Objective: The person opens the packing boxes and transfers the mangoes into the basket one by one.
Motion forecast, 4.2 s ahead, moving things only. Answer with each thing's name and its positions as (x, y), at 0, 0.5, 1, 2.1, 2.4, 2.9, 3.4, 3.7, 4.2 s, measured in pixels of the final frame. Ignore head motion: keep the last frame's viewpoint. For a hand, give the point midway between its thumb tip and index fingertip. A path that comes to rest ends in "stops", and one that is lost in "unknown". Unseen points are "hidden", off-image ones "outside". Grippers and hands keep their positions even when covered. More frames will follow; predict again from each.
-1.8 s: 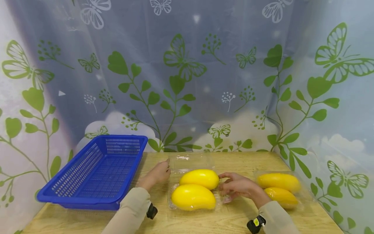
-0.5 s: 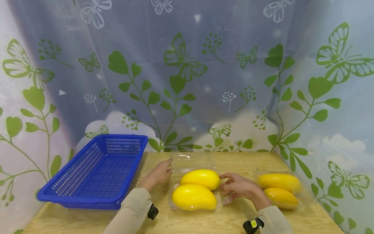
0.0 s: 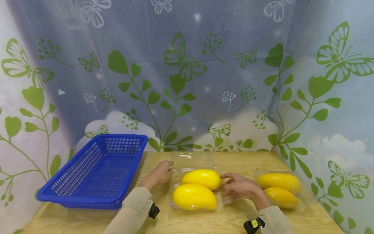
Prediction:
left hand: (174, 163) (175, 163) (191, 170) (195, 189) stops

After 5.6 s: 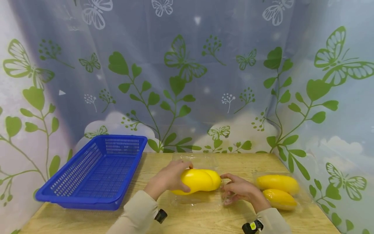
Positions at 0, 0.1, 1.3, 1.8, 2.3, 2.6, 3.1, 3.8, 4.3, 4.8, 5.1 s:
yellow mango: (192, 181) (191, 181) (178, 171) (174, 167) (167, 164) (162, 162) (153, 158) (139, 156) (130, 154) (125, 153) (122, 152)
left hand: (191, 178) (191, 177) (179, 167) (174, 163) (168, 161) (163, 160) (156, 156) (142, 152) (134, 151) (129, 149) (127, 148)

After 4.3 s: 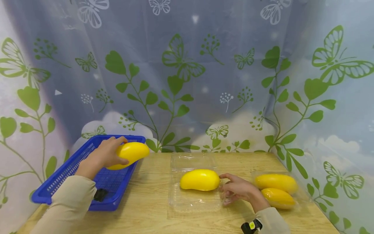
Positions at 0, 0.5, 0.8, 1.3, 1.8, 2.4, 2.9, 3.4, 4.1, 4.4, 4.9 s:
yellow mango: (128, 155) (123, 153) (120, 152) (116, 153) (111, 153) (108, 152) (106, 153) (105, 157) stops
left hand: (132, 151) (127, 149) (124, 148) (120, 149) (115, 150) (110, 149) (109, 151) (107, 156) stops

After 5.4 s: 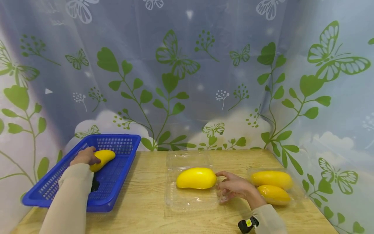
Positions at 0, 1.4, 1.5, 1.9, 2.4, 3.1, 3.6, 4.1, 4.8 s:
left hand: (101, 154) (166, 141) (170, 143) (181, 152) (191, 160) (196, 166) (197, 170) (197, 171) (200, 176)

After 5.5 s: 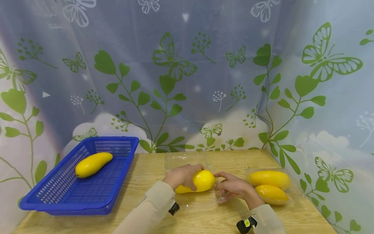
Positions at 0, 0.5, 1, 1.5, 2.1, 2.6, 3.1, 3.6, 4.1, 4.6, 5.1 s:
yellow mango: (195, 181) (195, 181) (195, 181) (193, 180) (192, 178) (190, 176) (188, 174) (185, 172) (182, 170) (180, 168) (175, 166)
left hand: (199, 177) (200, 177) (201, 176) (200, 174) (197, 172) (195, 170) (193, 168) (192, 166) (189, 163) (186, 162) (182, 160)

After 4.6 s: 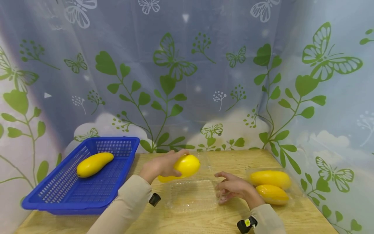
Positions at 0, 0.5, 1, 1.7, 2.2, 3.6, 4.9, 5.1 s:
yellow mango: (180, 168) (176, 166) (172, 165) (168, 163) (164, 160) (150, 158) (131, 157) (128, 157)
left hand: (187, 162) (183, 160) (179, 159) (174, 156) (171, 153) (157, 150) (140, 149) (138, 150)

